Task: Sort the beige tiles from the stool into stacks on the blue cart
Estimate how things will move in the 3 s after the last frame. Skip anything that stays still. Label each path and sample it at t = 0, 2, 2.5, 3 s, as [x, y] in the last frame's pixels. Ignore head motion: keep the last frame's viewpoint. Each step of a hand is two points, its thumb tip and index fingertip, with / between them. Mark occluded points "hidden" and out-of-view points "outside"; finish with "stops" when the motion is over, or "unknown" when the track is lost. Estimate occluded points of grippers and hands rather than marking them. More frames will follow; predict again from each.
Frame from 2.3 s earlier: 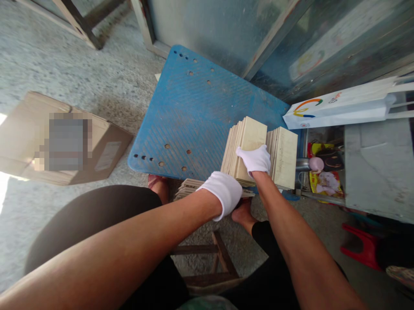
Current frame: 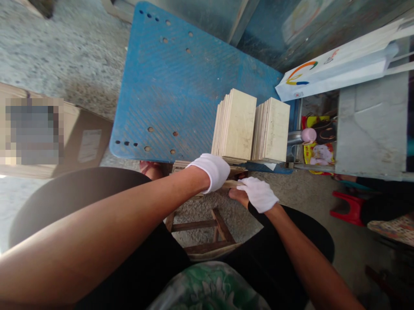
beige rectangular tile: [226, 184] [244, 126] stops
right hand: [237, 191]/[239, 185] [227, 126]/[252, 125] [224, 124]/[251, 125] [259, 160]/[260, 159]

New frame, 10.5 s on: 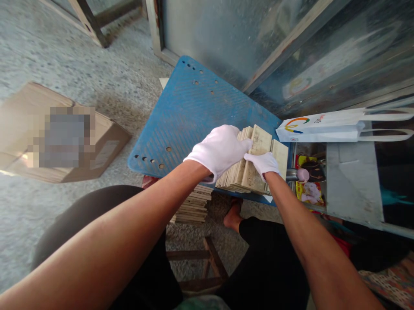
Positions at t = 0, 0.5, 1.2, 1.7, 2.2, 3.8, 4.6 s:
left hand: [249, 142]/[239, 146] [242, 143]/[233, 145] [246, 145]/[239, 147] [262, 205]/[248, 205] unknown

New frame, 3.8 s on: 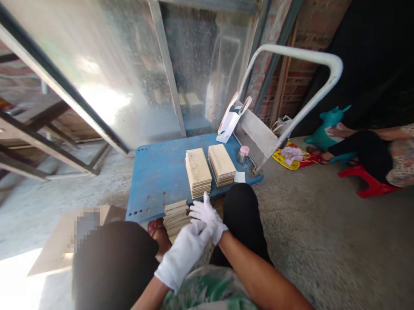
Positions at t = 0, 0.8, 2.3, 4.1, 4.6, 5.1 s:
left hand: [209, 219]/[207, 235] [218, 222]/[214, 228] [219, 235]/[216, 244] [210, 225]/[212, 230] [161, 195]/[169, 208] [156, 201]/[174, 206]
right hand: [206, 194]/[192, 203] [219, 187]/[202, 193] [208, 179]/[196, 187] [191, 201]/[190, 204] [166, 244]/[168, 232] [159, 254]/[164, 254]

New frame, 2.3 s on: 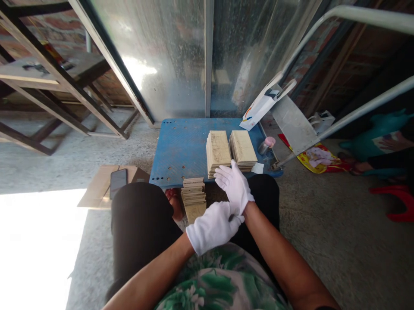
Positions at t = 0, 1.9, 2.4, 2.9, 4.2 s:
left hand: [240, 216]/[235, 224] [233, 205]/[233, 210] [193, 166]/[196, 180] [189, 170]/[201, 179] [102, 177]/[147, 158]
right hand: [234, 161]/[220, 167] [213, 179]/[211, 182] [191, 212]/[192, 201] [184, 218]/[188, 219] [157, 225]/[159, 230]

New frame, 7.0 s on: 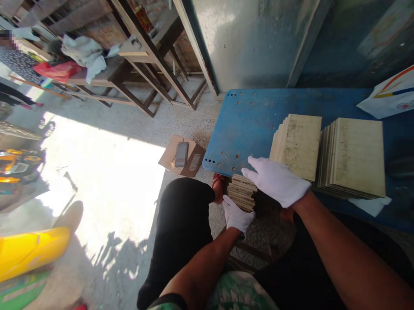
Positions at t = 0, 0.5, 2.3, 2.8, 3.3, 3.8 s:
beige rectangular tile: [241, 207] [241, 207] [221, 204] [219, 186] [231, 157] [243, 135]
left hand: [254, 214]/[224, 197] [244, 221]/[223, 203] [213, 210]/[220, 200] [211, 171]/[212, 164] [211, 140]/[211, 141] [257, 160]/[230, 129]
right hand: [245, 170]/[250, 166] [239, 171]/[244, 167] [239, 210]/[239, 199] [238, 186]/[236, 189] [248, 148]/[245, 153] [254, 127]/[255, 140]

